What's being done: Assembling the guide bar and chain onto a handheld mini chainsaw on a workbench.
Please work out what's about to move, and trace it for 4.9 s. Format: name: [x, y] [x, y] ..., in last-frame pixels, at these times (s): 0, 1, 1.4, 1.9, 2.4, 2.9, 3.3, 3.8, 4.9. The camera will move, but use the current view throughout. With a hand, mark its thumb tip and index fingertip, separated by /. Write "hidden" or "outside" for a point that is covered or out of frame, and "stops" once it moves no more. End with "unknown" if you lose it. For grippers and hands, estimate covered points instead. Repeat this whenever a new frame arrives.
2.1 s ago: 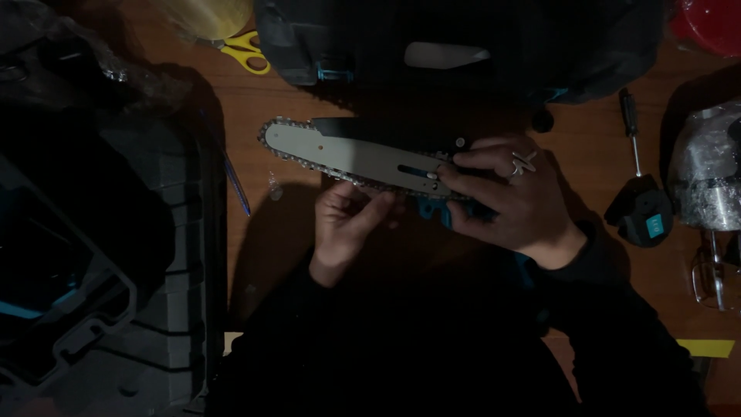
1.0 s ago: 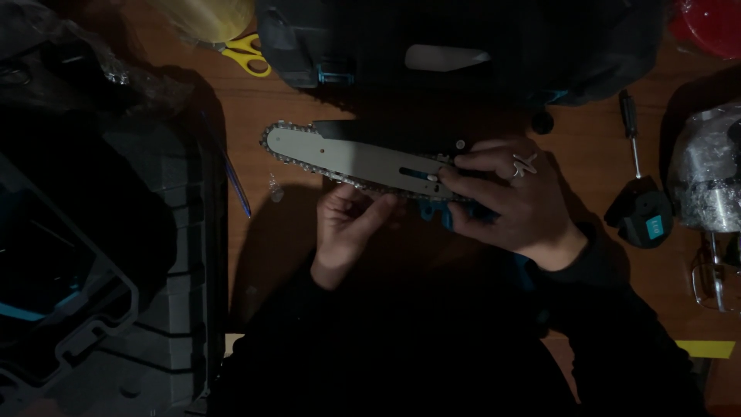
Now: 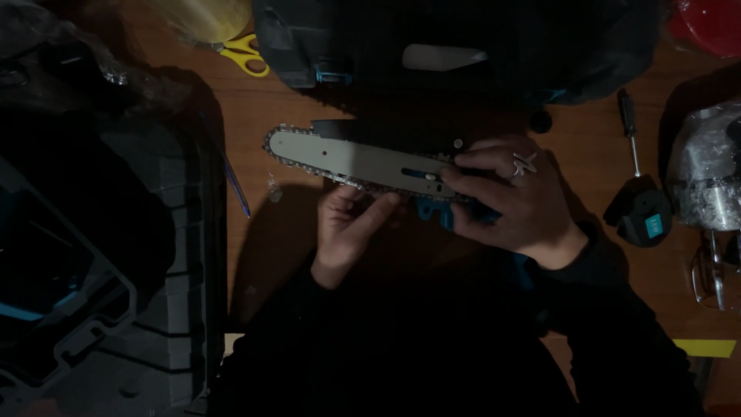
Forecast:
left hand: [390, 198]/[391, 186] [393, 203]/[395, 195] [399, 204]/[398, 198] [397, 201]/[397, 194] [398, 204]/[397, 197] [396, 203]/[399, 195] [396, 203]/[398, 198] stops

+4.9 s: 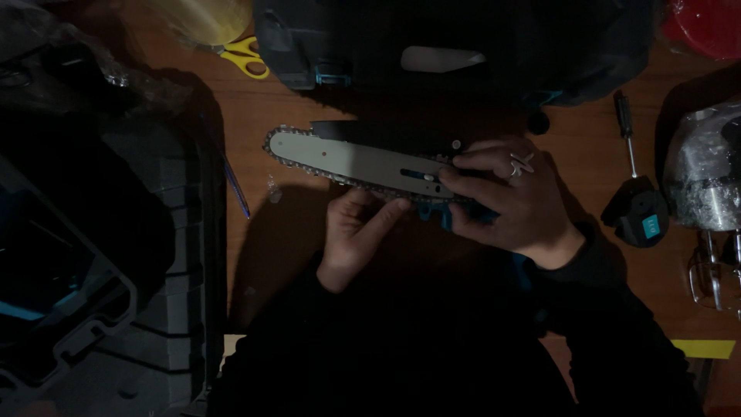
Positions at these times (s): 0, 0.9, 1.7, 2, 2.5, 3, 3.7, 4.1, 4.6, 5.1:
left hand: [398, 205]/[399, 203] [398, 205]/[400, 198] [399, 204]/[401, 192] [355, 209]/[366, 219] [368, 192]/[379, 214] [372, 192]/[380, 211] [382, 197]/[396, 197] stops

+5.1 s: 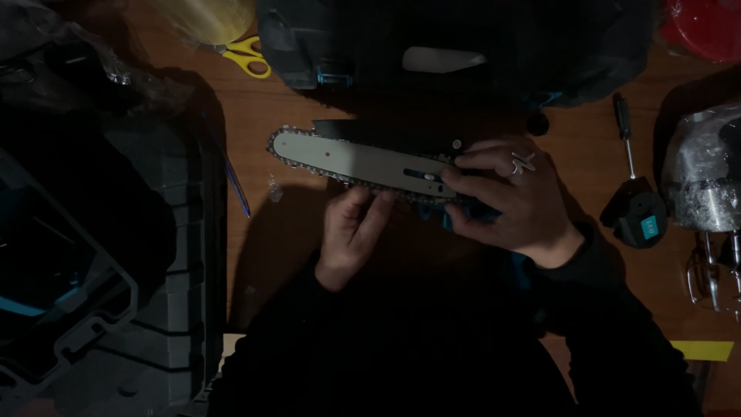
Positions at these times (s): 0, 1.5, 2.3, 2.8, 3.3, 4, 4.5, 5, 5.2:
left hand: [387, 197]/[395, 196] [387, 198]/[399, 191] [392, 198]/[400, 200] [392, 199]/[401, 203] [391, 199]/[402, 200] [394, 201]/[402, 202] [406, 210]/[411, 208] stops

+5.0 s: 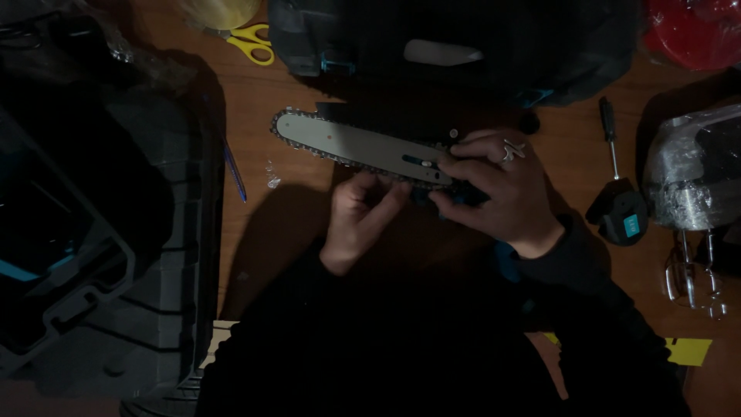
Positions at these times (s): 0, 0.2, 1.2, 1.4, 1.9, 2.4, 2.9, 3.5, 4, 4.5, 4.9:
left hand: [401, 190]/[407, 186] [401, 189]/[404, 188] [404, 187]/[402, 171] [411, 189]/[406, 172] [413, 186]/[406, 167] [410, 187]/[402, 166] [410, 188]/[403, 167] [408, 189]/[397, 156] [402, 184]/[399, 161] [400, 182]/[395, 166] [400, 180]/[393, 164]

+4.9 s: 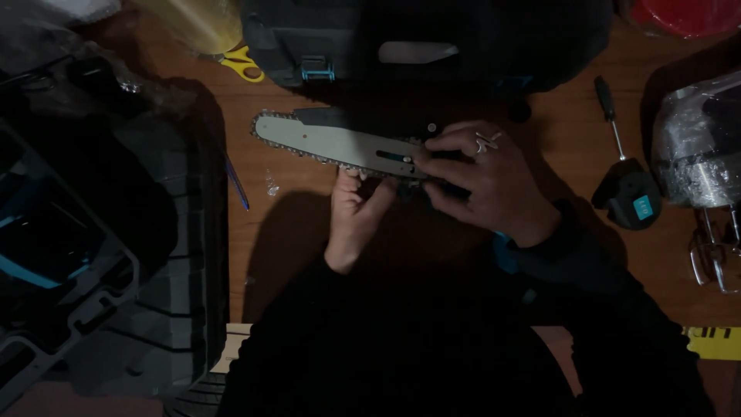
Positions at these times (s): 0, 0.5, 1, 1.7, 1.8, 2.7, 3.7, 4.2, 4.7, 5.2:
left hand: [391, 181]/[382, 166] [392, 180]/[382, 167] [389, 181]/[383, 162] [392, 179]/[382, 156] [394, 180]/[384, 156] [391, 168]/[378, 149] stops
right hand: [426, 188]/[418, 162] [426, 189]/[418, 163] [426, 189]/[417, 163] [428, 189]/[419, 162] [429, 188]/[420, 161] [425, 187]/[419, 159] [452, 159]/[434, 146] [442, 169]/[421, 151] [446, 165]/[421, 145] [436, 180]/[433, 150]

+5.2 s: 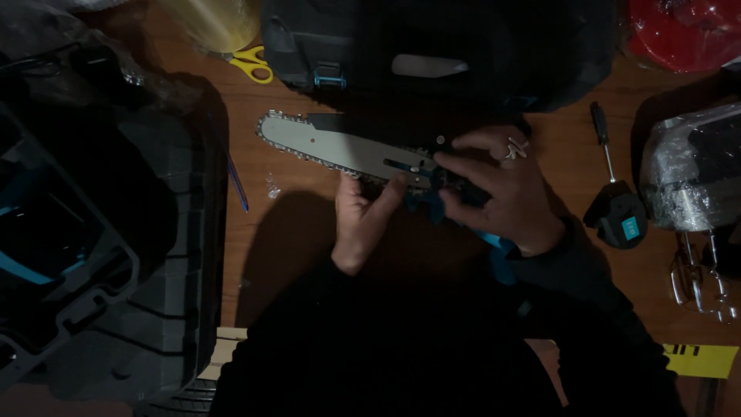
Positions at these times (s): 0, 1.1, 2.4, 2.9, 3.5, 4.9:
left hand: [397, 178]/[385, 153] [403, 177]/[393, 153] [405, 174]/[409, 160] [409, 176]/[416, 166] [396, 176]/[406, 163] [414, 172]/[415, 152]
right hand: [442, 191]/[441, 160] [431, 190]/[433, 165] [431, 193]/[435, 167] [447, 184]/[446, 165] [552, 134]/[556, 109] [536, 148]/[536, 130]

